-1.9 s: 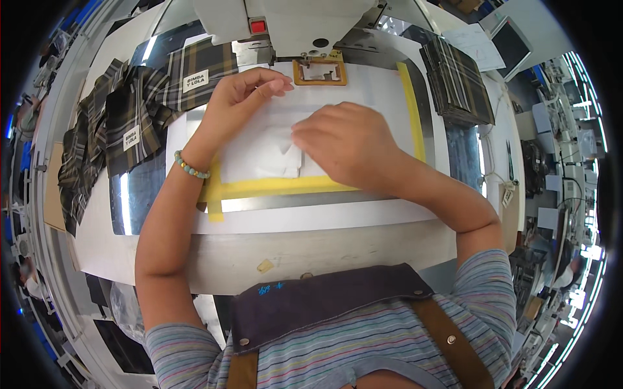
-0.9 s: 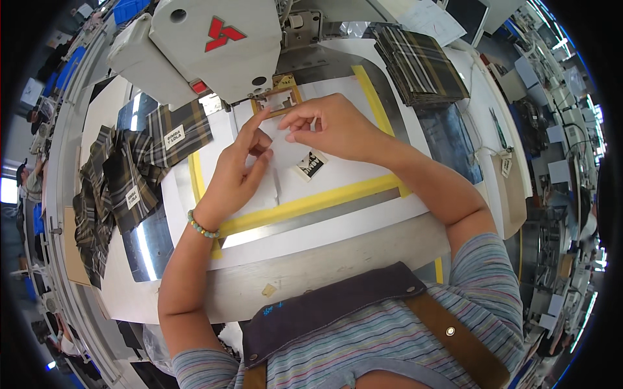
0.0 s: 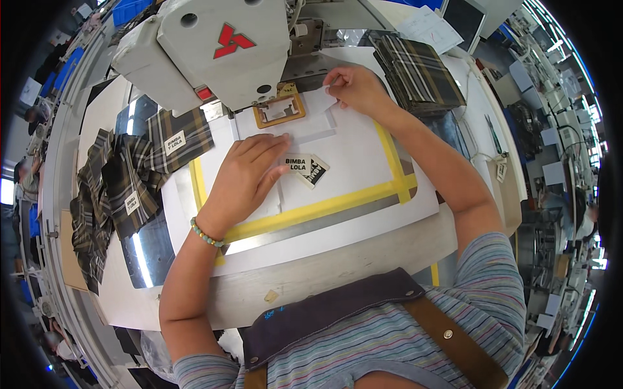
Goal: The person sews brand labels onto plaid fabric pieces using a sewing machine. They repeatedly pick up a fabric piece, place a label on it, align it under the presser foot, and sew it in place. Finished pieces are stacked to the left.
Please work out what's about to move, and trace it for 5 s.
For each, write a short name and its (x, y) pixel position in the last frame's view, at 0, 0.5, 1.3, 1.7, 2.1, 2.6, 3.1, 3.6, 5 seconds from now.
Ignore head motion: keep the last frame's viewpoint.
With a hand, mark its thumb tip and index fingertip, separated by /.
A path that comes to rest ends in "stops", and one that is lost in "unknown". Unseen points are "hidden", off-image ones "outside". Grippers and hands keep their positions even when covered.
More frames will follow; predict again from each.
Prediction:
white backing sheet: (317, 101) (288, 108) (283, 109) (283, 108) (282, 109) (281, 109) (281, 109) (281, 109) hidden
plaid fabric piece: (422, 72) (422, 72) (422, 72) (422, 72) (422, 72) (422, 72) (421, 69) (407, 53) (276, 115)
left hand: (285, 170)/(286, 142) (287, 170)/(284, 136) (282, 170)/(276, 135) (295, 167)/(281, 125) (299, 167)/(282, 124) outside outside (309, 295)/(324, 286) (229, 171)/(243, 147)
right hand: (327, 91)/(327, 87) (304, 97)/(303, 98) (307, 147)/(292, 121) (308, 145)/(294, 120) (308, 147)/(295, 122) (433, 105)/(430, 87) (433, 100)/(431, 93) (399, 77)/(399, 69) (335, 137)/(325, 118)

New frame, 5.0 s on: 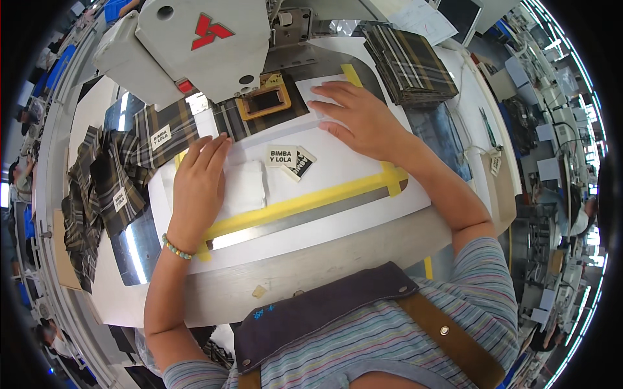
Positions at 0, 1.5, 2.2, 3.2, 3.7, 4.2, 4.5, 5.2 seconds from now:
Bimba y Lola brand label: (280, 156) (280, 156) (280, 156) (275, 154) (289, 161) (271, 103) (266, 106) (266, 106)
left hand: (213, 165)/(227, 140) (201, 170)/(220, 130) (214, 174)/(230, 139) (263, 155)/(266, 142) (285, 172)/(284, 158) (254, 142)/(256, 123) (256, 141)/(257, 119) (254, 141)/(259, 118)
right hand: (322, 128)/(312, 109) (326, 143)/(309, 114) (325, 143)/(315, 119) (312, 152)/(295, 149) (300, 148)/(296, 141) (276, 94)/(277, 90) (268, 96)/(269, 90) (288, 104)/(279, 98)

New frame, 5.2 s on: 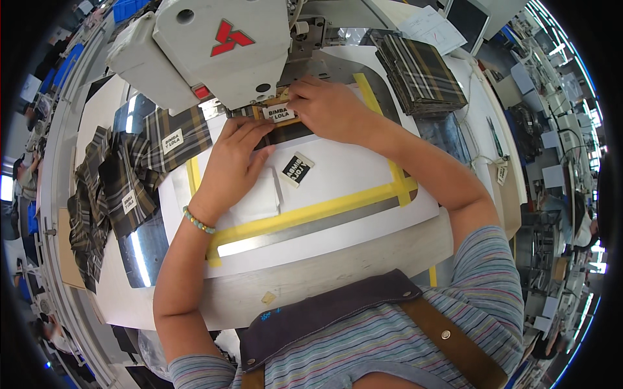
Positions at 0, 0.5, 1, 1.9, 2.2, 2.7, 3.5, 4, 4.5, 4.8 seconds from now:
plaid fabric piece: (279, 122) (276, 121) (273, 119) (273, 122) (271, 115) (280, 108) (269, 121) (269, 120) (268, 119) (263, 112)
Bimba y Lola brand label: (279, 114) (273, 115) (273, 115) (275, 116) (272, 108) (277, 102) (264, 116) (262, 117) (261, 114) (258, 107)
left hand: (267, 149)/(273, 126) (263, 143)/(263, 131) (243, 146)/(248, 125) (241, 146)/(250, 126) (234, 145)/(243, 125) (214, 155)/(230, 137) (251, 146)/(260, 122) (252, 146)/(262, 123) (252, 142)/(262, 118) (243, 136)/(252, 114)
right hand: (301, 112)/(292, 106) (291, 129)/(273, 120) (292, 124)/(278, 122) (294, 120)/(277, 122) (292, 111)/(274, 112) (334, 100)/(318, 95) (343, 92)/(329, 86) (342, 94)/(330, 88) stops

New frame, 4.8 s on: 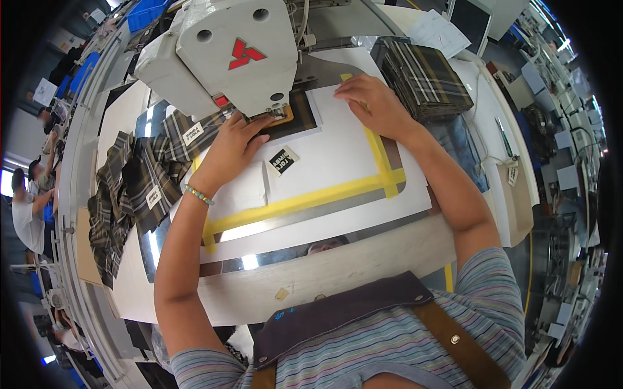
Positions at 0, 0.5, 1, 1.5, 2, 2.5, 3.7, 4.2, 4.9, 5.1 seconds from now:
plaid fabric piece: (279, 118) (273, 119) (288, 122) (225, 135) (214, 139) (195, 147) (190, 152) stops
Bimba y Lola brand label: (274, 114) (271, 115) (291, 119) (225, 138) (210, 144) (193, 156) stops
white backing sheet: hidden hidden hidden hidden hidden (268, 196) (280, 142) (323, 127) (298, 114) (296, 114)
left hand: (261, 141)/(269, 120) (236, 147)/(234, 122) (264, 140)/(253, 129) (198, 162)/(189, 160) (208, 139)/(205, 115) (202, 152)/(194, 132) (269, 142)/(270, 135) (269, 144)/(273, 139) (276, 151)/(279, 146) (278, 154)/(281, 146)
right hand: (352, 104)/(338, 96) (322, 131)/(315, 116) (316, 139)/(322, 124) (319, 154)/(320, 147) (335, 159)/(332, 150) (294, 191)/(286, 186) (295, 142)/(301, 144) (336, 126)/(340, 123) (312, 154)/(319, 122) (303, 160)/(312, 126)

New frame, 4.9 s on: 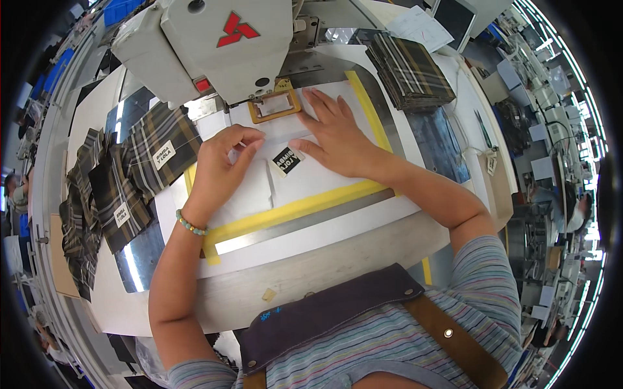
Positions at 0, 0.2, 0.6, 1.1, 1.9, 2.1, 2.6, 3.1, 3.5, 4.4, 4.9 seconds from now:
plaid fabric piece: (414, 70) (414, 70) (414, 70) (414, 70) (414, 70) (414, 70) (417, 67) (417, 64) (358, 94) (278, 109) (274, 107)
left hand: (256, 144)/(259, 138) (258, 147)/(261, 139) (263, 157)/(265, 133) (287, 167)/(278, 127) (288, 162)/(276, 118) (274, 171)/(265, 133) (272, 178)/(273, 147) (295, 208)/(308, 171) (319, 146)/(327, 131) (237, 153)/(243, 143) (232, 172)/(241, 149)
right hand: (293, 147)/(300, 113) (284, 153)/(292, 117) (288, 153)/(287, 118) (286, 151)/(287, 116) (319, 131)/(317, 107) (396, 94)/(394, 83) (421, 91)/(417, 88) (428, 74)/(427, 73) (344, 134)/(344, 131) (326, 130)/(320, 120) (322, 142)/(315, 116)

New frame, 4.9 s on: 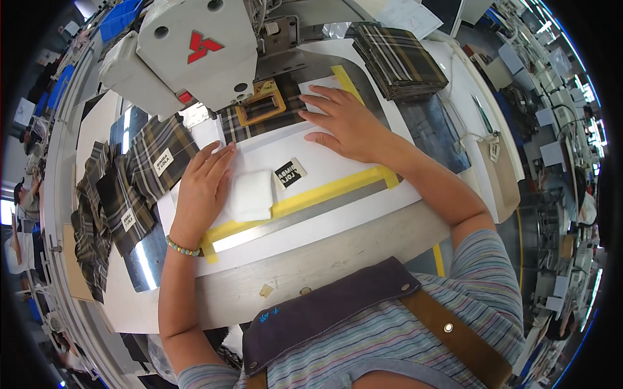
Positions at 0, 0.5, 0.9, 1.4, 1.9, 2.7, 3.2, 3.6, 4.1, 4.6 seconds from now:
Bimba y Lola brand label: (289, 173) (289, 173) (289, 173) (289, 173) (289, 173) (297, 172) (285, 145) (285, 146) (281, 144) (271, 107)
left hand: (226, 173)/(233, 151) (223, 174)/(234, 152) (225, 172)/(234, 149) (221, 174)/(233, 147) (222, 173)/(234, 147) (257, 181)/(267, 159) (285, 167)/(282, 152) (276, 152)/(275, 146) (271, 156)/(268, 152) (247, 143)/(251, 129)
right hand: (312, 139)/(303, 113) (320, 135)/(308, 116) (318, 138)/(308, 118) (318, 138)/(309, 119) (317, 142)/(310, 124) (319, 166)/(320, 161) (303, 148)/(303, 155) (289, 132)/(284, 126) (291, 138)/(291, 138) (276, 99)/(281, 100)

